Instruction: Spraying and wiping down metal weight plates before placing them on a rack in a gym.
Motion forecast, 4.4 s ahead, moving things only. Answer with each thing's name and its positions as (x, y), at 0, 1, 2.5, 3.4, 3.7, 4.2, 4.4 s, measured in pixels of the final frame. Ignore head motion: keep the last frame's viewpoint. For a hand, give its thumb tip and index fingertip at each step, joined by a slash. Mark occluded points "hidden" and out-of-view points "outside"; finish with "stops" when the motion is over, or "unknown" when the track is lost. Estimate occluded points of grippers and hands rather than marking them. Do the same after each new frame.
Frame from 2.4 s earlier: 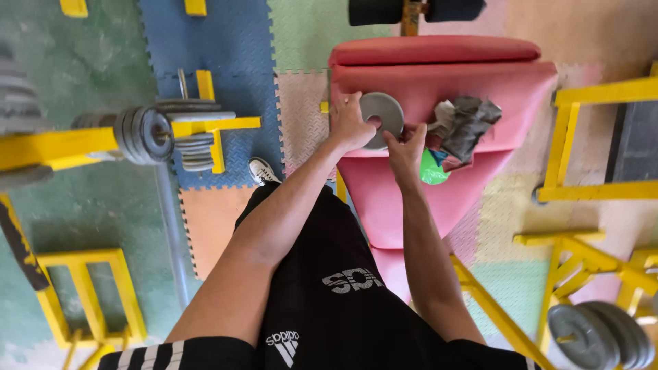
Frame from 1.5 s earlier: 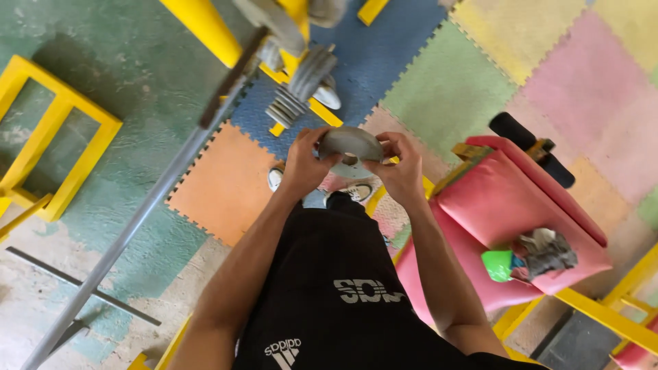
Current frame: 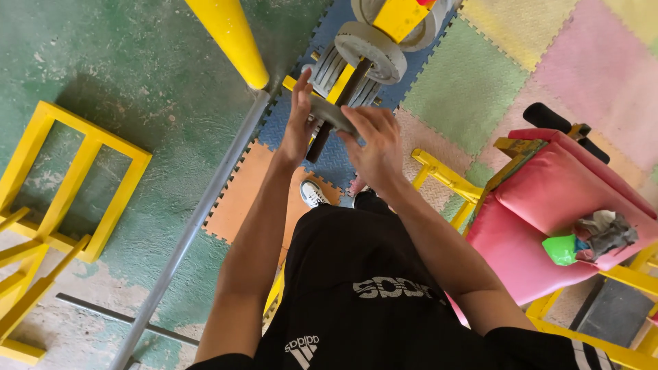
smooth gray weight plate: (331, 115) (370, 55) stops
smooth gray weight plate: (311, 131) (311, 131) (311, 131) (310, 127) (311, 129) (302, 149) (294, 159)
left hand: (297, 95)/(305, 71) (326, 53)/(318, 34) (283, 158)/(282, 157) (315, 126)/(298, 120) (316, 128)/(300, 122) (301, 143)/(291, 147) (282, 155)/(282, 156)
right hand: (341, 136)/(345, 109) (380, 92)/(431, 53) (309, 158)/(312, 154) (316, 137)/(315, 130) (316, 137)/(317, 132) (302, 151)/(306, 147) (295, 159)/(298, 155)

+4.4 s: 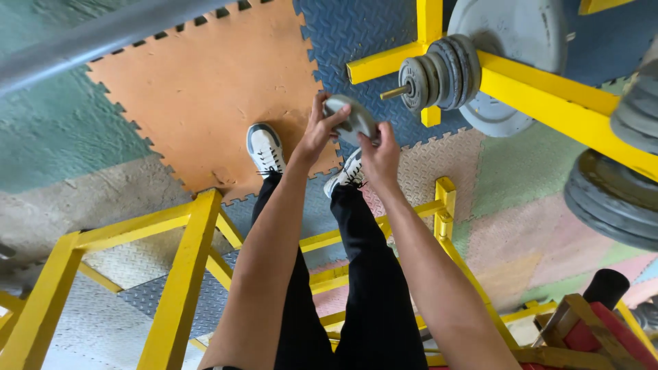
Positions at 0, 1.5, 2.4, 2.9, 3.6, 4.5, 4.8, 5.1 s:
smooth gray weight plate: (351, 120) outside outside outside outside outside stops
left hand: (347, 109)/(333, 95) outside outside outside outside outside outside outside
right hand: (359, 134)/(371, 132) outside outside outside outside outside outside outside

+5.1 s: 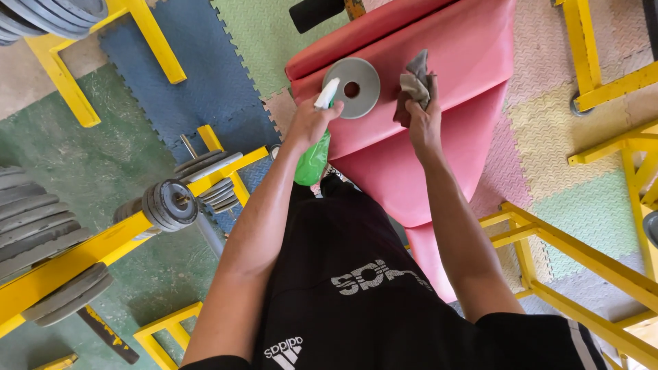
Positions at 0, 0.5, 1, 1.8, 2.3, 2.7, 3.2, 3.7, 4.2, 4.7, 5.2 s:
smooth gray weight plate: (352, 88) (352, 88) (352, 88) (352, 88) (352, 88) (352, 88) (343, 84) (331, 88) (358, 87) (352, 92) (352, 92)
green spray bottle: (315, 149) (300, 159) (288, 160) (287, 161) (280, 159) (287, 160) (285, 161) (288, 162) (293, 162) (306, 160) (304, 154)
gray and red cleaning rag: (415, 88) (330, 72) (336, 62) (353, 63) (357, 57) (336, 106) (334, 106) (342, 116) (387, 95) (386, 99) (373, 55)
left hand: (341, 105)/(334, 105) (311, 127)/(302, 95) (297, 127)/(288, 101) (301, 132)/(298, 106) (293, 128)/(289, 102) (299, 127)/(292, 103) (294, 129)/(285, 104) (297, 134)/(289, 108) (304, 133)/(297, 113) (332, 132)/(326, 111) (327, 118)/(318, 86)
right hand: (410, 103)/(409, 82) (319, 101)/(324, 63) (312, 73)/(324, 40) (336, 89)/(339, 55) (335, 66)/(343, 36) (327, 136)/(317, 104) (324, 122)/(324, 78) (326, 110)/(331, 70) (381, 76)/(380, 71) (382, 75)/(377, 71) (361, 61)/(364, 30)

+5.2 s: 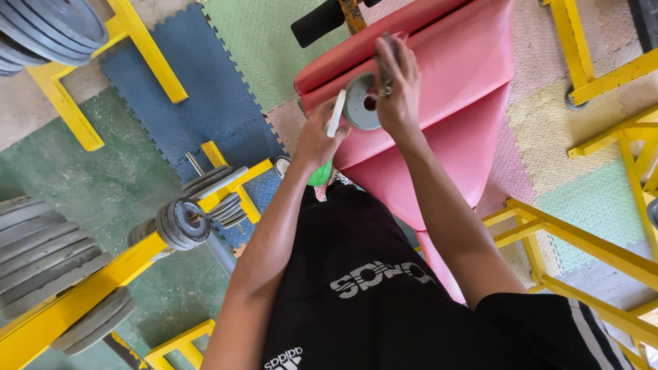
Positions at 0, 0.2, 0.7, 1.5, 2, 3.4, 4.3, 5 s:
smooth gray weight plate: (366, 102) (366, 102) (366, 102) (366, 102) (366, 102) (366, 102) (370, 100) (357, 119)
green spray bottle: (323, 164) (314, 171) (314, 174) (323, 172) (319, 169) (420, 142) (425, 127) (425, 127)
gray and red cleaning rag: (390, 66) (365, 93) (370, 83) (386, 85) (379, 80) (459, 112) stops
left hand: (347, 128)/(337, 98) (336, 137)/(327, 110) (337, 139)/(327, 113) (350, 143)/(340, 124) (348, 141)/(339, 117) (443, 131)/(432, 96) (370, 125)/(336, 87) (343, 127)/(331, 110)
right hand: (379, 72)/(381, 43) (343, 118)/(346, 83) (341, 89)/(345, 60) (367, 104)/(364, 73) (355, 86)/(357, 56) (409, 151)/(433, 122) (383, 98)/(401, 79) (353, 119)/(364, 112)

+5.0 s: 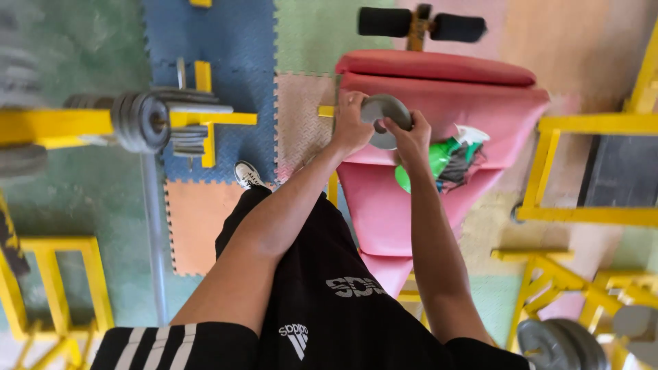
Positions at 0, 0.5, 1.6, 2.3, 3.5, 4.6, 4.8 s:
smooth gray weight plate: (383, 122) (261, 154) (22, 282) outside outside stops
left hand: (369, 121)/(367, 100) (234, 157)/(234, 139) outside outside (73, 234)/(79, 222) (159, 200)/(164, 194) (168, 191)/(172, 187)
right hand: (385, 119)/(396, 120) (255, 153)/(262, 147) outside outside (119, 205)/(116, 195) (183, 174)/(179, 162) (189, 160)/(180, 146)

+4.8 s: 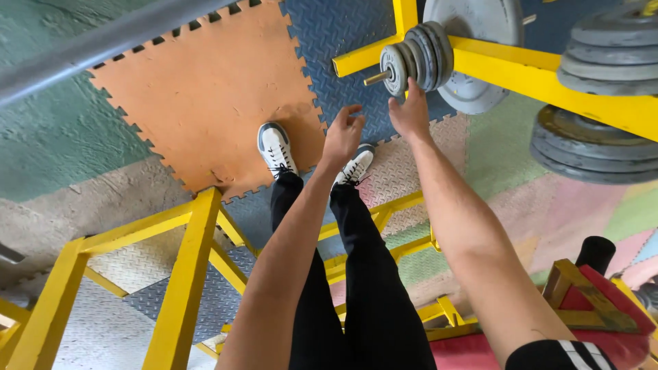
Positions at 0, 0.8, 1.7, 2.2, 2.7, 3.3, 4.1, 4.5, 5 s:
small gray weight plate with embossed lettering: (393, 71) (371, 82) (357, 234) (504, 367) outside outside outside outside outside
left hand: (361, 117)/(357, 108) (350, 124)/(348, 114) (354, 238)/(336, 231) outside outside outside outside outside outside
right hand: (391, 99)/(411, 78) (370, 91)/(380, 88) (391, 290)/(396, 283) outside outside outside outside outside outside

